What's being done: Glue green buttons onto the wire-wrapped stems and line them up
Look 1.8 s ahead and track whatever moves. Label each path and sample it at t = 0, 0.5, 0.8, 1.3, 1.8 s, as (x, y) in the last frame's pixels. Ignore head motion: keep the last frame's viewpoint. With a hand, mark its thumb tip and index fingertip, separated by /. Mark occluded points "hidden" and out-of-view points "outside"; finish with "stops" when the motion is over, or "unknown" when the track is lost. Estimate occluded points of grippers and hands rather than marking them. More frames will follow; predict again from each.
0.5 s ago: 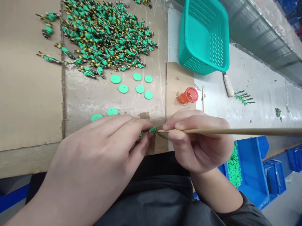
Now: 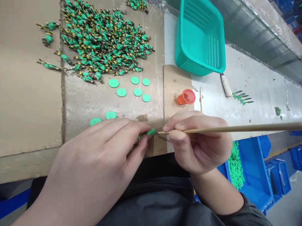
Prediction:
thin wooden glue brush: (229, 129) (221, 132) (221, 131) (222, 128) (222, 118)
right hand: (168, 128)/(176, 135) (164, 130)/(172, 136) (135, 150)/(144, 132) (154, 136)/(163, 124) (173, 129)/(178, 125)

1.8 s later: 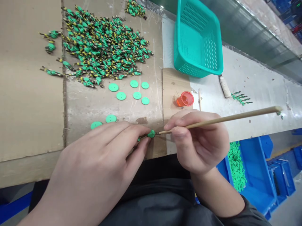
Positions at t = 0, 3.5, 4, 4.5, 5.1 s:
thin wooden glue brush: (218, 121) hidden (265, 102) (213, 106) (213, 106)
small green, yellow and black stem figure: (140, 139) (144, 137) hidden hidden (154, 165)

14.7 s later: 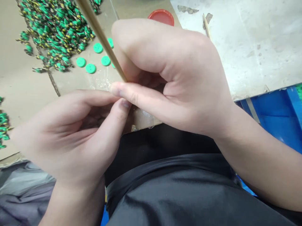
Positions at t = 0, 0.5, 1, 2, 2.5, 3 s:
small green, yellow and black stem figure: hidden hidden (129, 97) (93, 111) hidden hidden
round green button: (134, 103) (134, 103) (134, 103) (110, 118) hidden hidden
left hand: (125, 104)/(120, 100) (128, 110)/(121, 99) (127, 102)/(124, 94) (84, 107)/(83, 105) unknown

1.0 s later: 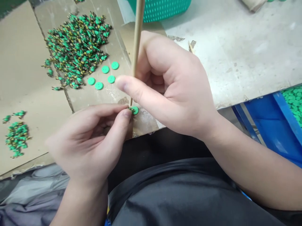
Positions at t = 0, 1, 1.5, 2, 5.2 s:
thin wooden glue brush: (137, 38) hidden hidden (193, 63) hidden
small green, yellow and black stem figure: (131, 109) (110, 122) hidden hidden hidden
round green button: (135, 110) (114, 127) hidden hidden hidden
left hand: (129, 113)/(127, 107) (96, 120)/(96, 118) unknown

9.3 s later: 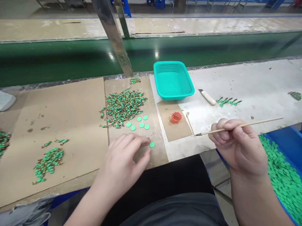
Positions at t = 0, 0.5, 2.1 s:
thin wooden glue brush: (239, 126) (235, 123) (234, 111)
left hand: (149, 145)/(149, 145) (153, 144)/(157, 143) (151, 135)/(155, 133)
right hand: (233, 128)/(226, 129) (231, 125)/(225, 127) (226, 110)/(218, 112)

